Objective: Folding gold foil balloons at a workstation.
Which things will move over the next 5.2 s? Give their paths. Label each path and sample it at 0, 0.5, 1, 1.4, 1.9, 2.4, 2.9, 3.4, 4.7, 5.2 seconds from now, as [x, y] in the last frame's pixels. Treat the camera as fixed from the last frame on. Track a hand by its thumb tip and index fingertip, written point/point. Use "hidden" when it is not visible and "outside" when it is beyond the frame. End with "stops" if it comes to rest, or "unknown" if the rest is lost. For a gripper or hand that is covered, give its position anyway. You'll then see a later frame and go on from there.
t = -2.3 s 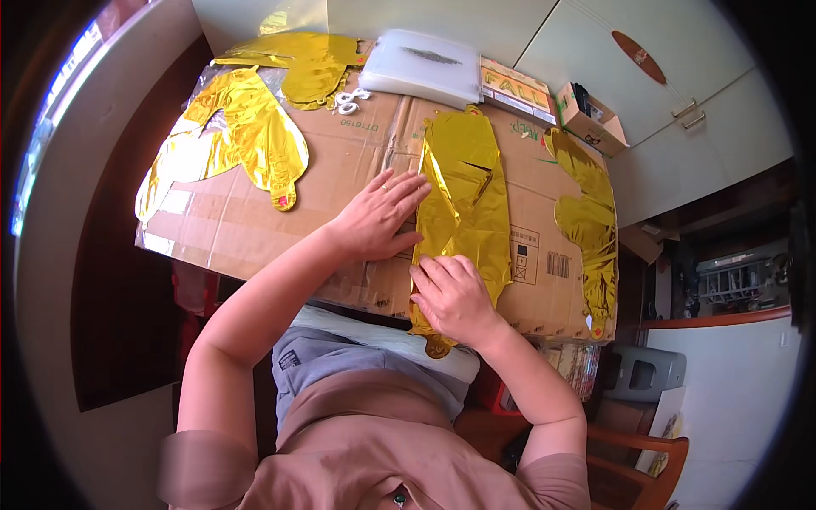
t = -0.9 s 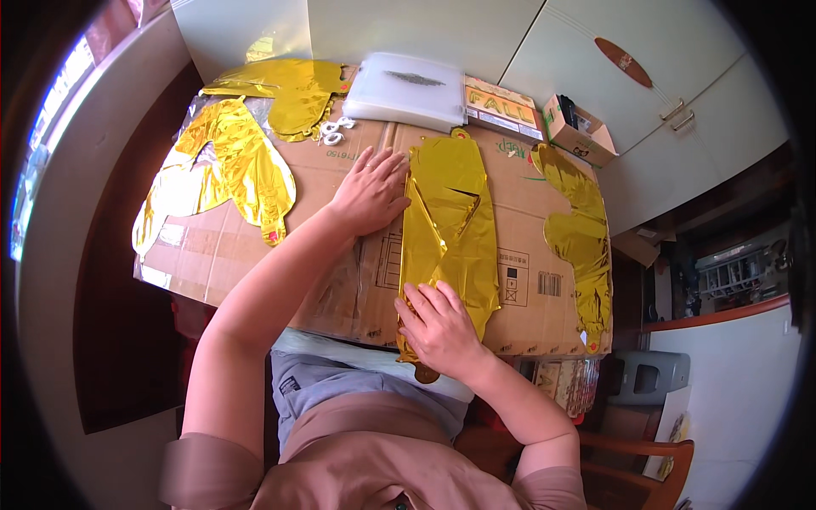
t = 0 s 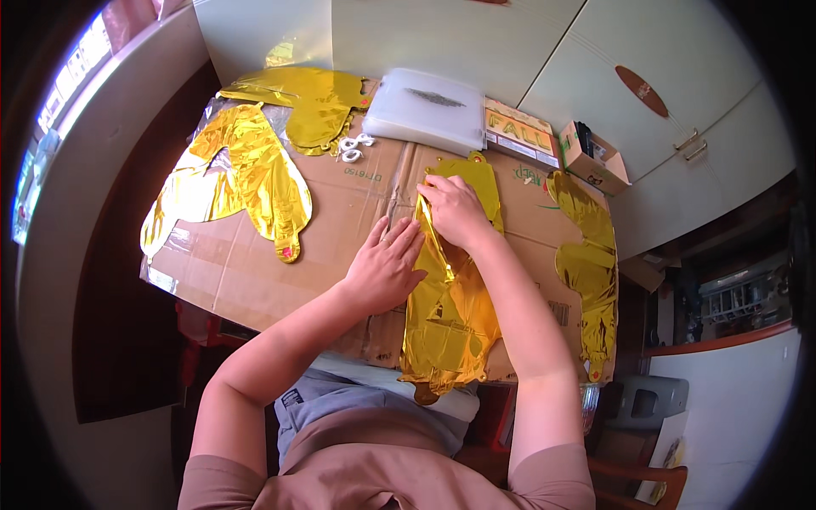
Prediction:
left hand: [419, 274]/[420, 232] [420, 278]/[421, 234] [422, 280]/[421, 234] [414, 325]/[422, 274] [392, 409]/[409, 359] [415, 278]/[420, 268] [421, 271]/[435, 245] [418, 272]/[437, 240] [420, 273]/[438, 237] [433, 282]/[438, 234]

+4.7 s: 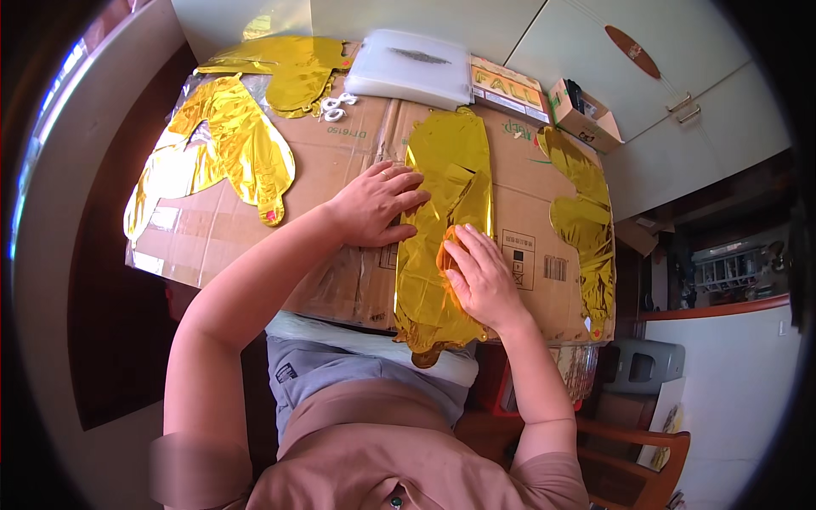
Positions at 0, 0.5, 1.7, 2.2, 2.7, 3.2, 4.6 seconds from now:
left hand: [411, 229]/[428, 192] [424, 238]/[427, 189] [430, 245]/[441, 189] [431, 247]/[441, 190] [434, 235]/[444, 180] [473, 209]/[486, 194] [482, 195]/[494, 175]
right hand: [451, 271]/[451, 243] [449, 271]/[448, 243] [477, 254]/[479, 222] [471, 258]/[476, 222] [467, 264]/[476, 224] [465, 265]/[474, 223] [462, 269]/[473, 227]

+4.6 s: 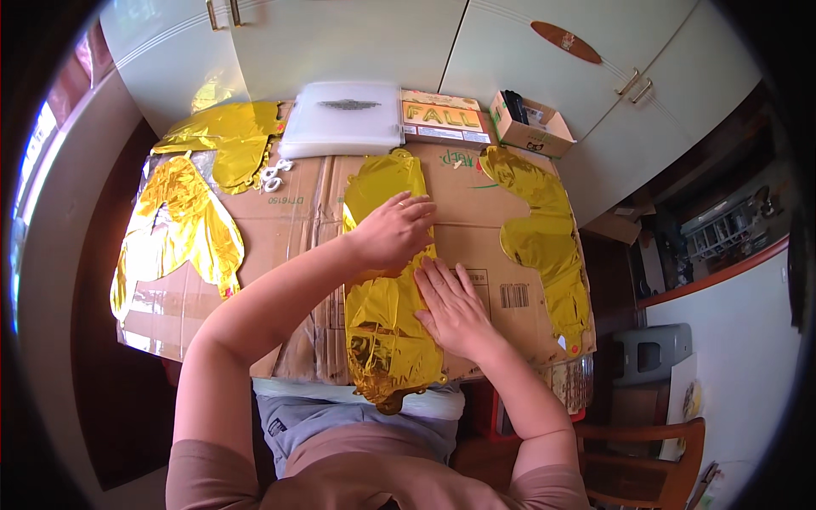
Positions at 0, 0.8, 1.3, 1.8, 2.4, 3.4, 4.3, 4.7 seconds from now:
right hand: [418, 313]/[421, 270] [439, 312]/[439, 280] [445, 271]/[439, 245] [459, 360]/[449, 333] [432, 313]/[432, 284] [432, 317]/[432, 286] [437, 313]/[439, 283] [444, 321]/[450, 303]

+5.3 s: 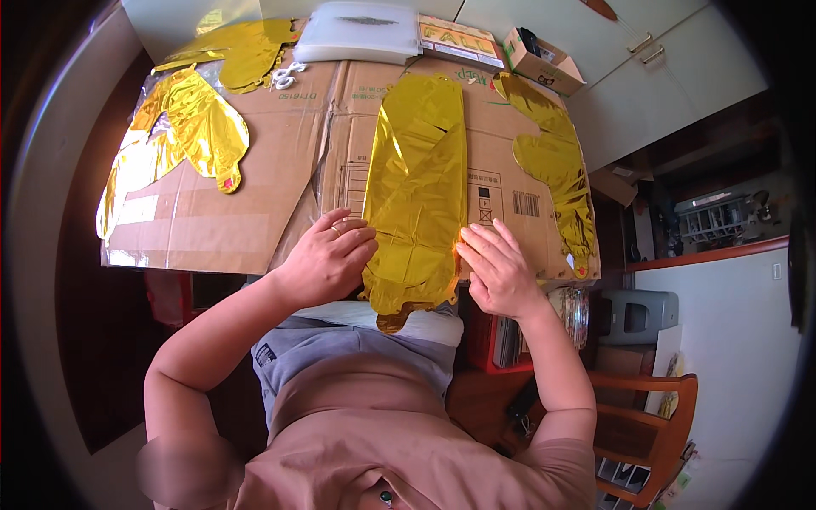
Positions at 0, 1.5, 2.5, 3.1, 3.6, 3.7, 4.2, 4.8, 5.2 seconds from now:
long gold foil balloon: [417, 189] [421, 181] [422, 176] stops
left hand: [357, 264]/[377, 243] [358, 255]/[364, 248] [367, 239]/[359, 238] [368, 239]/[372, 197] [411, 286]/[421, 219] unknown
right hand: [477, 272]/[463, 246] [461, 259]/[457, 251] [455, 248]/[473, 251] [454, 249]/[468, 252] [454, 249]/[467, 250] [453, 249]/[467, 250] [469, 239]/[479, 231] [426, 295]/[452, 237] [407, 296]/[427, 235]

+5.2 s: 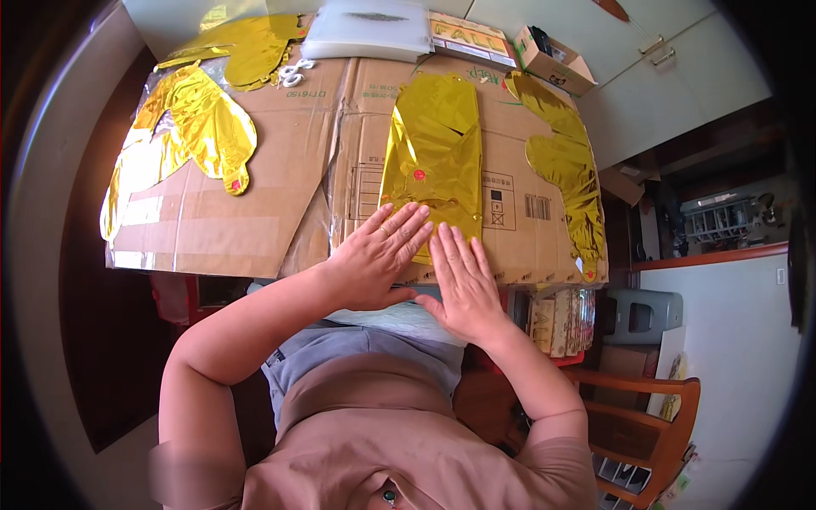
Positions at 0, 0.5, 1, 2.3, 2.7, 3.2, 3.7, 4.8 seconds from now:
long gold foil balloon: [432, 171] [433, 169] [432, 168] [431, 182] [426, 201] [428, 205] [427, 205] [428, 198]
right hand: [417, 298]/[438, 237] [446, 238]/[446, 199] [449, 240]/[453, 195] [461, 248]/[463, 208] [472, 268]/[465, 232] [482, 290]/[469, 259] [475, 279]/[465, 260] [468, 266]/[466, 249]

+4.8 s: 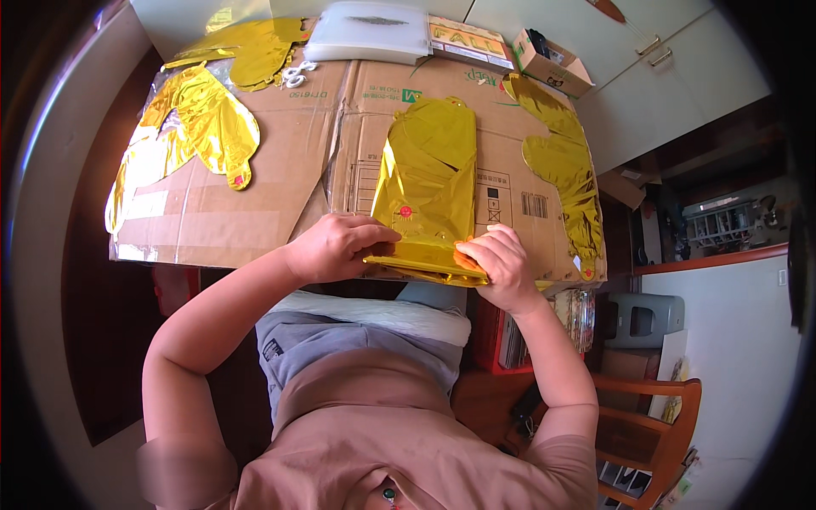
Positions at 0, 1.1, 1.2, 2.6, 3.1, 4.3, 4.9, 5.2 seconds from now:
long gold foil balloon: [426, 195] [427, 193] [426, 194] [427, 178] stops
left hand: [374, 259]/[394, 238] [376, 249]/[397, 232] [376, 252]/[399, 234] [389, 245]/[400, 225] [399, 230]/[395, 219] [396, 211]/[389, 204] [381, 209]/[376, 171] [388, 217]/[392, 173]
right hand: [466, 263]/[463, 246] [466, 257]/[458, 242] [466, 257]/[457, 243] [456, 246]/[455, 236] [458, 241]/[458, 235] [463, 225]/[473, 231] [458, 223]/[471, 231] [459, 223]/[466, 230]

